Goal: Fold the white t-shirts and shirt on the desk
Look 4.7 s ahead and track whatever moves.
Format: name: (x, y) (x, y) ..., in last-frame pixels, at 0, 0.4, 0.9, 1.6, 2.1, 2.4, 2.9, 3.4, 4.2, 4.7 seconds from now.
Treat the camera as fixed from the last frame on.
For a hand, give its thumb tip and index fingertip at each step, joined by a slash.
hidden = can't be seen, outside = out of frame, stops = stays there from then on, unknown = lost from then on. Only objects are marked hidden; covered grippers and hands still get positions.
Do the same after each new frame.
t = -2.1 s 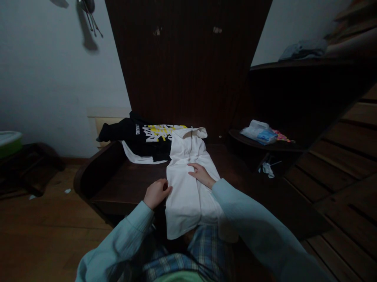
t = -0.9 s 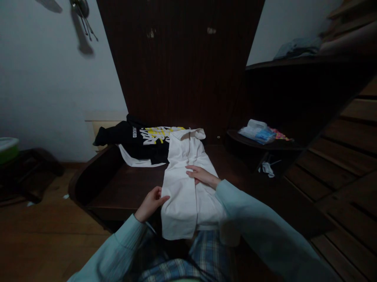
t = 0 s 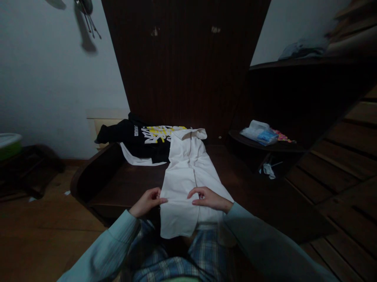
left hand: (167, 201)/(159, 200) (165, 200)/(160, 200) (167, 189)/(167, 180) (166, 159)/(168, 158) (196, 189)/(200, 187) (203, 197)/(207, 195) (206, 199)/(206, 198) (232, 217)/(233, 205) (208, 231)/(210, 214) (175, 207)/(176, 202)
right hand: (191, 206)/(188, 201) (191, 204)/(187, 198) (195, 175)/(193, 174) (186, 155)/(189, 155) (202, 177)/(206, 179) (199, 182)/(202, 182) (198, 178)/(202, 183) (199, 178)/(203, 183) (192, 176)/(194, 180) (208, 183)/(213, 185)

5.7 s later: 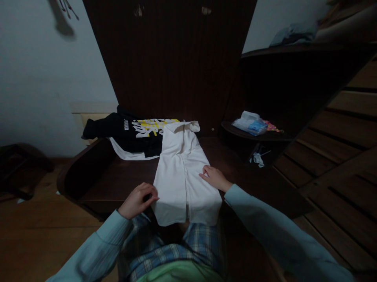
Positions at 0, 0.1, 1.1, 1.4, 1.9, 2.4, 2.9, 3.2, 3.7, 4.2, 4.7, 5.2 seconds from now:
left hand: (159, 197)/(157, 199) (163, 194)/(162, 196) (188, 197)/(191, 194) (188, 196)/(192, 193) (189, 205)/(194, 207) (191, 203)/(192, 206) (191, 204)/(191, 206) (192, 206)/(191, 209) (186, 194)/(189, 181) (186, 195)/(184, 179) (187, 183)/(185, 169) (192, 183)/(192, 172)
right hand: (201, 175)/(203, 175) (201, 177)/(203, 176) (187, 151)/(185, 153) (203, 171)/(204, 173) (209, 174)/(212, 176) (211, 188)/(209, 178) (211, 187)/(212, 183) (216, 193)/(216, 185) (215, 196)/(214, 183) (218, 198)/(212, 180) (193, 179)/(190, 169) (190, 156)/(189, 155)

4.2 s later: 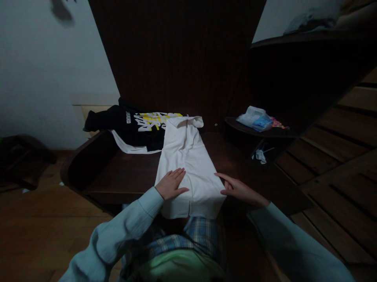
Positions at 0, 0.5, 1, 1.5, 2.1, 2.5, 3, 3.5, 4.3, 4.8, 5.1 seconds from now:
left hand: (188, 189)/(187, 174) (189, 178)/(187, 164) (194, 177)/(194, 167) (194, 180)/(194, 168) (194, 180)/(195, 168) (194, 181)/(195, 168) (194, 178)/(190, 165) (194, 179)/(190, 165) (191, 174)/(190, 164) (169, 173)/(171, 166) (171, 150)/(168, 152)
right hand: (220, 192)/(214, 175) (195, 174)/(192, 164) (192, 151)/(192, 150) (189, 143)/(190, 142) (187, 138)/(187, 142) (187, 136)/(184, 135) (186, 142)/(186, 138) (185, 116)/(182, 114) (193, 165)/(192, 157) (214, 179)/(210, 172) (205, 151)/(207, 150)

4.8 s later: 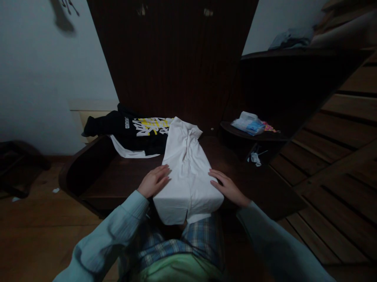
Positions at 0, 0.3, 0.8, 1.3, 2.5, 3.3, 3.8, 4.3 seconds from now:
left hand: (167, 177)/(170, 169) (169, 153)/(166, 155) (165, 149)/(166, 153) (170, 155)/(164, 149) (165, 157)/(163, 152) (183, 172)/(185, 162) (187, 180)/(189, 168) (187, 181)/(190, 169)
right hand: (211, 181)/(207, 174) (203, 154)/(204, 154) (203, 153)/(204, 154) (181, 150)/(184, 155) (178, 164)/(177, 156) (185, 154)/(183, 150) (189, 140)/(188, 137) (186, 140)/(186, 134)

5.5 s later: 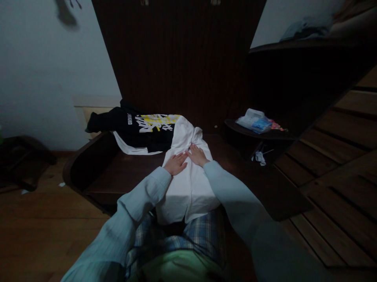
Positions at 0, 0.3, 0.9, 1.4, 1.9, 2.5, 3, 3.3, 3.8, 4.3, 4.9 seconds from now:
white t-shirt: (188, 170) (187, 170) (188, 168) (190, 167) (191, 165) (191, 164) (191, 161) (192, 158) (192, 162) stops
left hand: (187, 164)/(188, 156) (187, 160)/(188, 153) (181, 164)/(182, 158) (183, 164)/(181, 153) (187, 157)/(185, 157) (186, 165)/(183, 156) (185, 158)/(181, 150) (185, 155)/(181, 148) (171, 169)/(174, 161) (171, 165)/(173, 157) (159, 200)/(172, 187)
right hand: (186, 152)/(189, 146) (189, 153)/(190, 148) (187, 167)/(188, 158) (189, 158)/(190, 151) (190, 151)/(190, 145) (198, 166)/(200, 159) (195, 158)/(198, 151) (194, 154)/(196, 147) (208, 170)/(205, 162) (208, 166)/(205, 159) (227, 204)/(217, 191)

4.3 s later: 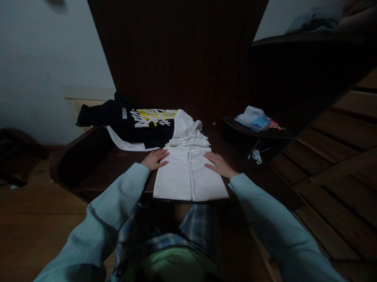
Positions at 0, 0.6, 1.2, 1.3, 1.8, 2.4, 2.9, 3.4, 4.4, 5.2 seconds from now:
white t-shirt: (189, 157) (188, 160) (191, 171) (192, 173) (191, 157) (190, 155) (192, 155) (191, 155) (193, 165) (196, 171)
left hand: (167, 163)/(169, 154) (154, 198)/(168, 185) (156, 213)/(167, 212) (157, 213)/(165, 214) (170, 154)/(168, 160) (164, 151)/(164, 153) (160, 174)/(161, 167) (160, 177)/(162, 171) (164, 207)/(174, 187) (166, 197)/(172, 197)
right hand: (205, 164)/(202, 157) (223, 203)/(214, 189) (239, 212)/(228, 212) (242, 211)/(233, 211) (218, 163)/(221, 166) (217, 158)/(219, 159) (228, 179)/(226, 173) (226, 186)/(223, 179) (232, 202)/(221, 188) (250, 198)/(240, 196)

